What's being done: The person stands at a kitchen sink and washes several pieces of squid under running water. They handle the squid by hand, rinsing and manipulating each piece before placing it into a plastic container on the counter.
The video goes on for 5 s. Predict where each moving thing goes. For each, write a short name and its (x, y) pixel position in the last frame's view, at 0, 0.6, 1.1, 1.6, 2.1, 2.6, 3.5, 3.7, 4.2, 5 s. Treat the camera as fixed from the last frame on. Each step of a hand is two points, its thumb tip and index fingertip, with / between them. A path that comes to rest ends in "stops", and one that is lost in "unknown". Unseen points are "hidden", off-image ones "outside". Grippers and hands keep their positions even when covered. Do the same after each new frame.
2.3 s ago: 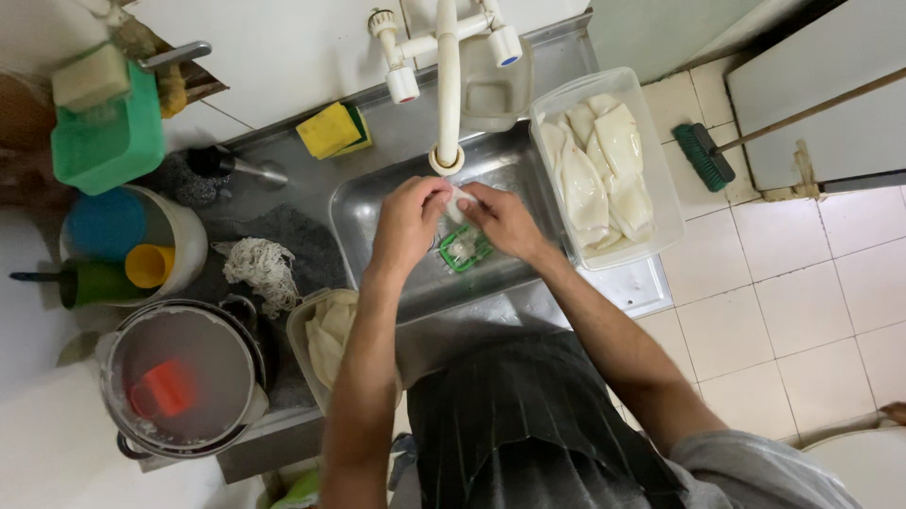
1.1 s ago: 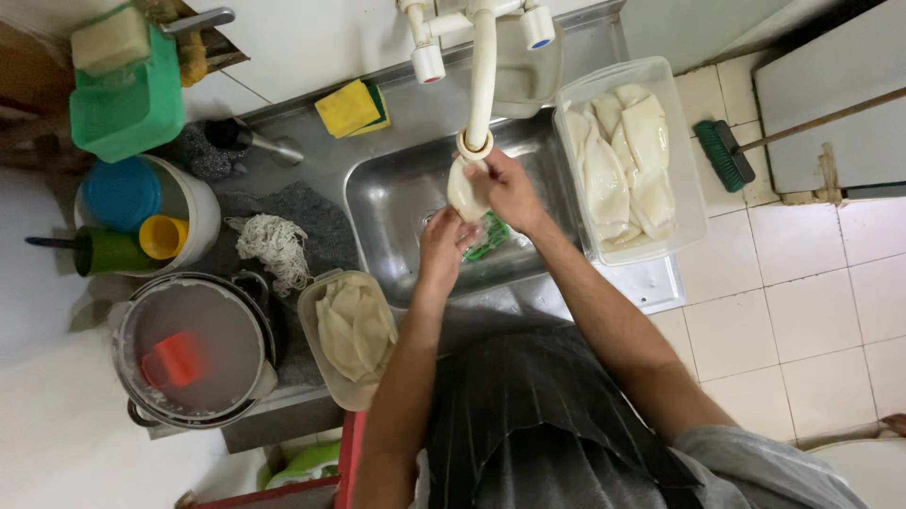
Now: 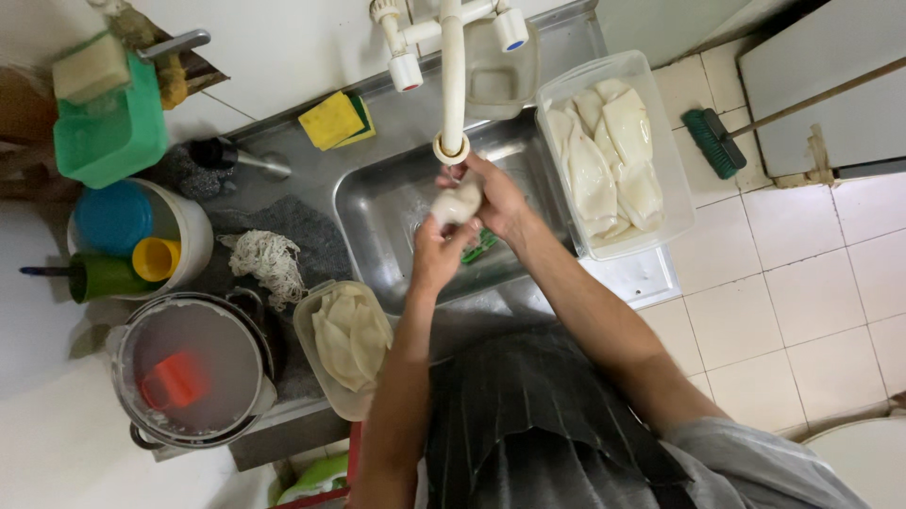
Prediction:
white squid tube: (456, 204) (444, 198) (441, 201) (449, 198) (453, 201) (460, 207) (461, 204) (462, 198) (479, 206) (483, 201)
left hand: (482, 228)/(470, 218) (472, 203)/(468, 220) (482, 214)/(459, 200) (472, 204)/(467, 198) (485, 217)/(474, 229) (495, 227)/(484, 232) (499, 222)/(488, 221) (487, 212)/(482, 222) (509, 230)/(502, 232) (497, 240)/(483, 244)
right hand: (460, 147)/(449, 163) (436, 167)/(421, 194) (439, 160)/(428, 177) (442, 173)/(440, 184) (450, 156)/(449, 176) (445, 160)/(452, 187) (467, 142)/(462, 184) (469, 136)/(469, 183) (483, 131)/(476, 176) (491, 119)/(482, 165)

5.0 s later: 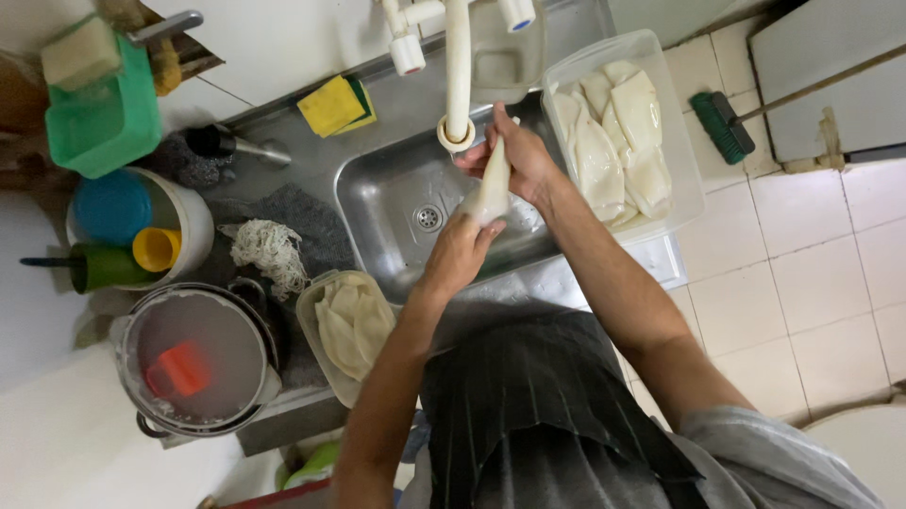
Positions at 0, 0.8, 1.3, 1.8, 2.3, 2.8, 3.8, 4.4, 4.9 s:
white squid tube: (490, 189) (500, 181) (555, 148) (547, 162) (542, 169) (541, 173) (476, 159) (460, 163) (457, 178)
left hand: (504, 230)/(489, 234) (437, 171)/(449, 175) (461, 226)/(470, 214) (476, 224)/(464, 233) (463, 246)/(495, 216) (483, 227)/(474, 236) (457, 179)/(459, 162) (450, 160)/(456, 155) (462, 177)/(459, 168)
right hand: (498, 104)/(489, 152) (522, 108)/(512, 155) (602, 71)/(584, 119) (580, 91)/(570, 136) (572, 95)/(565, 144) (568, 103)/(562, 150) (513, 91)/(485, 134) (471, 160)/(510, 129) (456, 162)/(453, 164)

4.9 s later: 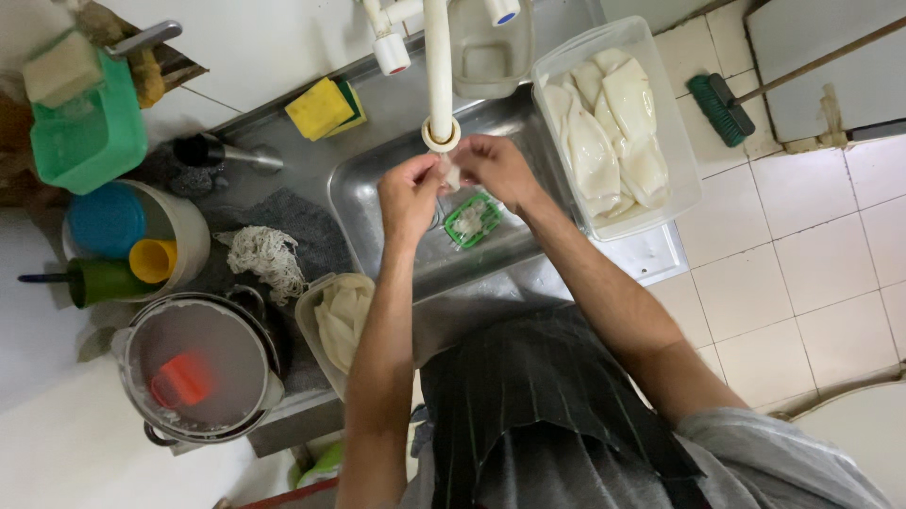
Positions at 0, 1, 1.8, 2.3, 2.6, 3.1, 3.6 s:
white squid tube: (447, 174) (445, 167) (424, 168) (457, 180) (449, 176) (427, 176) (436, 181)
left hand: (452, 172)/(449, 163) (454, 196)/(448, 194) (441, 166)/(444, 162) (442, 185)/(460, 188) (430, 171)/(457, 163) (461, 178)/(451, 171) (479, 192)/(470, 190)
right hand: (446, 157)/(443, 159) (452, 156)/(452, 155) (450, 169)/(452, 172) (446, 131)/(437, 150) (418, 158)/(412, 159) (427, 116)/(410, 150) (424, 138)/(413, 162)

